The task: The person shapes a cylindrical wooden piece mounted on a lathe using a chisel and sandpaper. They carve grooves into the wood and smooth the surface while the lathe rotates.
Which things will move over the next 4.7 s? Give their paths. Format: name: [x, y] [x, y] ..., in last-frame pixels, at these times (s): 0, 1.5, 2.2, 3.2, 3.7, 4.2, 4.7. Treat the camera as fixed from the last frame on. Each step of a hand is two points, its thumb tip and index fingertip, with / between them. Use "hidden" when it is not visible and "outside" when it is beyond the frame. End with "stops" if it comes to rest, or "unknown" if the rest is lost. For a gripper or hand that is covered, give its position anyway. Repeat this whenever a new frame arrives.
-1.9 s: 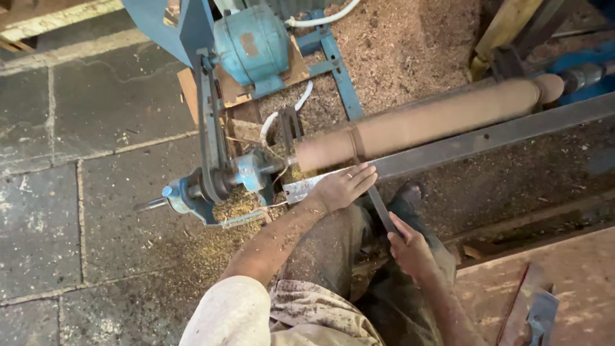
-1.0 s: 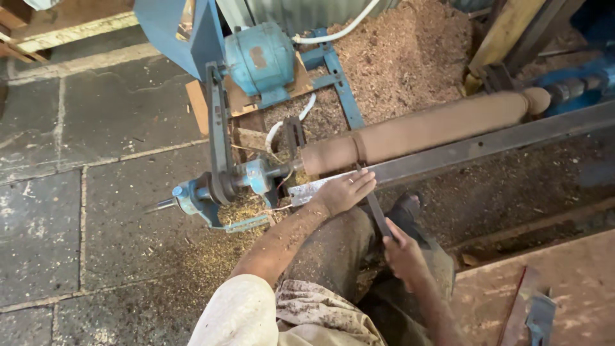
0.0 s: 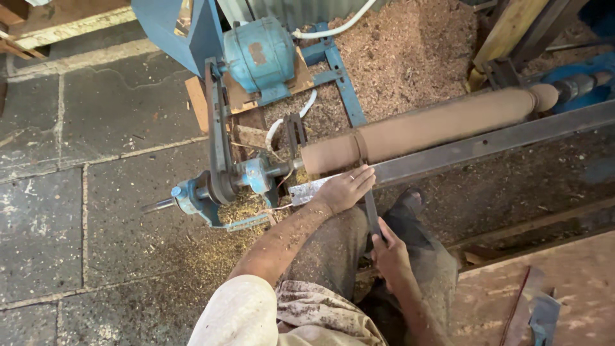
long flat steel chisel: [373, 214] [377, 214] [382, 228] [374, 221] [380, 215] [367, 221] [371, 219]
left hand: [363, 190]/[372, 176] [362, 190]/[373, 177] [373, 212]/[390, 204] [360, 197]/[375, 185] [360, 196]/[372, 183] [357, 197]/[372, 183] [355, 199]/[365, 185]
right hand: [372, 237]/[375, 218] [379, 238]/[380, 219] [383, 236]/[385, 214] [375, 242]/[374, 221] [389, 239]/[386, 219] [366, 243]/[368, 222] [374, 242]/[373, 219]

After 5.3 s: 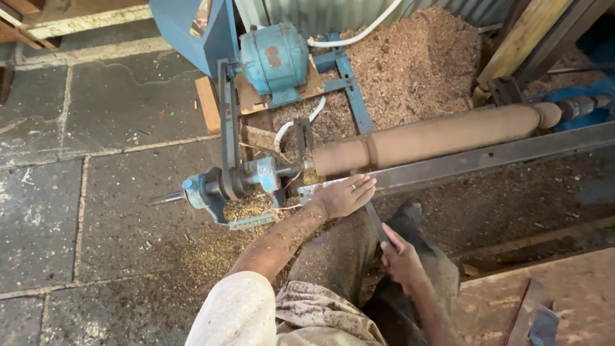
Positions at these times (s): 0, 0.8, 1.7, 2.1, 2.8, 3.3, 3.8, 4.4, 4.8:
long flat steel chisel: [377, 222] [376, 222] [368, 221] [366, 220] [369, 223] [376, 219] [373, 221] [354, 224] [359, 225]
left hand: [359, 200]/[372, 186] [361, 200]/[373, 186] [364, 198]/[377, 181] [364, 198]/[376, 180] [355, 201]/[368, 186] [355, 201]/[364, 184] [354, 199]/[365, 182] [351, 204]/[370, 194] [347, 206]/[364, 196]
right hand: [381, 244]/[381, 225] [381, 248]/[382, 230] [364, 243]/[369, 226] [361, 241]/[366, 223] [370, 248]/[372, 229] [387, 242]/[383, 223] [381, 241]/[380, 224] [353, 247]/[357, 231] [360, 248]/[362, 227]

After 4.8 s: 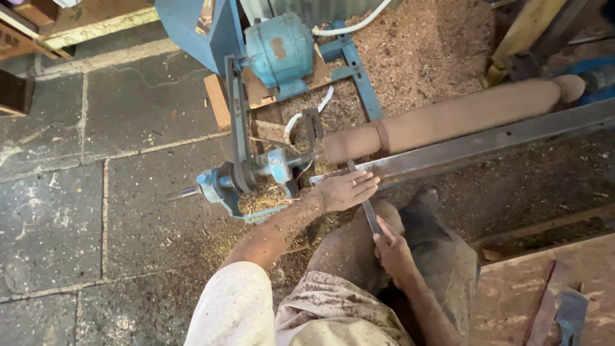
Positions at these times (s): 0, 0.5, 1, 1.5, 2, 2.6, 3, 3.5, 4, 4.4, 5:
long flat steel chisel: [371, 215] [373, 213] [366, 216] [376, 215] [369, 217] [381, 212] [392, 220] [400, 209] [404, 206] [399, 209] [393, 211]
left hand: [358, 197]/[374, 186] [359, 197]/[376, 184] [360, 198]/[377, 184] [359, 196]/[376, 183] [361, 195]/[379, 179] [372, 189]/[387, 173] [374, 200]/[389, 192] [408, 237]/[405, 229] [381, 190]/[395, 175] [381, 187]/[390, 173] [381, 186]/[387, 174]
right hand: [374, 238]/[375, 218] [379, 234]/[379, 216] [365, 237]/[369, 219] [381, 236]/[379, 218] [368, 238]/[371, 220] [380, 234]/[383, 216] [403, 241]/[403, 217] [408, 257]/[401, 247] [415, 238]/[414, 219] [403, 240]/[405, 221] [394, 238]/[397, 220]

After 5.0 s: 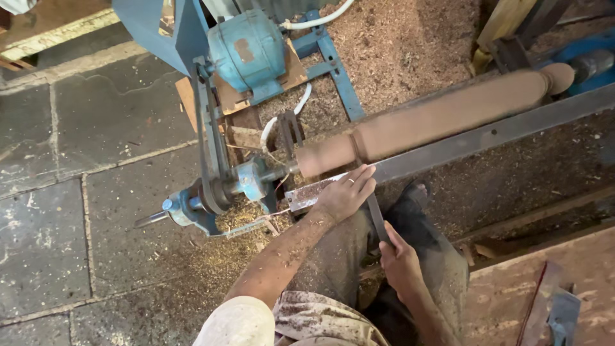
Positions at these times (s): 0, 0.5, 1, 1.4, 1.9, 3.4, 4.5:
long flat steel chisel: [378, 217] [375, 218] [371, 217] [375, 215] [379, 216] [376, 219] [355, 229]
left hand: [364, 192]/[369, 180] [365, 193]/[369, 182] [367, 195]/[370, 185] [366, 192]/[370, 183] [366, 192]/[371, 181] [377, 242]/[375, 236] [334, 208]/[346, 191]
right hand: [381, 245]/[384, 224] [376, 245]/[379, 224] [370, 247]/[376, 226] [375, 245]/[378, 224] [380, 242]/[384, 221] [379, 265]/[373, 260] [364, 252]/[364, 231]

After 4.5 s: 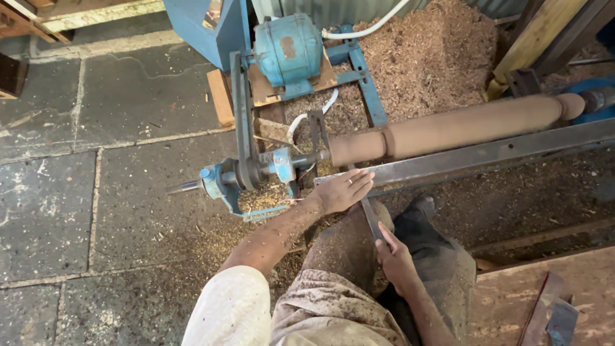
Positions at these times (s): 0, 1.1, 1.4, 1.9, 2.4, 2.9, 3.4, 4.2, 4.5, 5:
left hand: [356, 196]/[371, 181] [353, 195]/[367, 180] [354, 196]/[366, 180] [355, 194]/[370, 179] [356, 194]/[370, 179] [355, 194]/[364, 177] [355, 193]/[361, 175] [363, 191]/[379, 175] [368, 189]/[386, 175] [349, 192]/[360, 179]
right hand: [377, 244]/[378, 225] [362, 244]/[366, 227] [377, 243]/[377, 223] [363, 243]/[368, 227] [364, 243]/[369, 225] [381, 240]/[379, 221] [389, 235]/[385, 216] [370, 244]/[374, 228] stops

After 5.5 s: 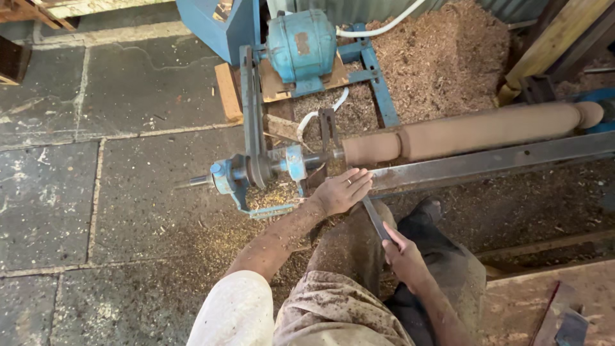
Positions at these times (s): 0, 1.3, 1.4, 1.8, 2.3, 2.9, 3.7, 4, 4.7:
right hand: [383, 244]/[384, 227] [367, 247]/[371, 228] [368, 247]/[371, 227] [375, 244]/[376, 224] [378, 242]/[379, 222] [367, 247]/[370, 229] [373, 245]/[375, 226] [377, 245]/[375, 225] [369, 249]/[373, 230]

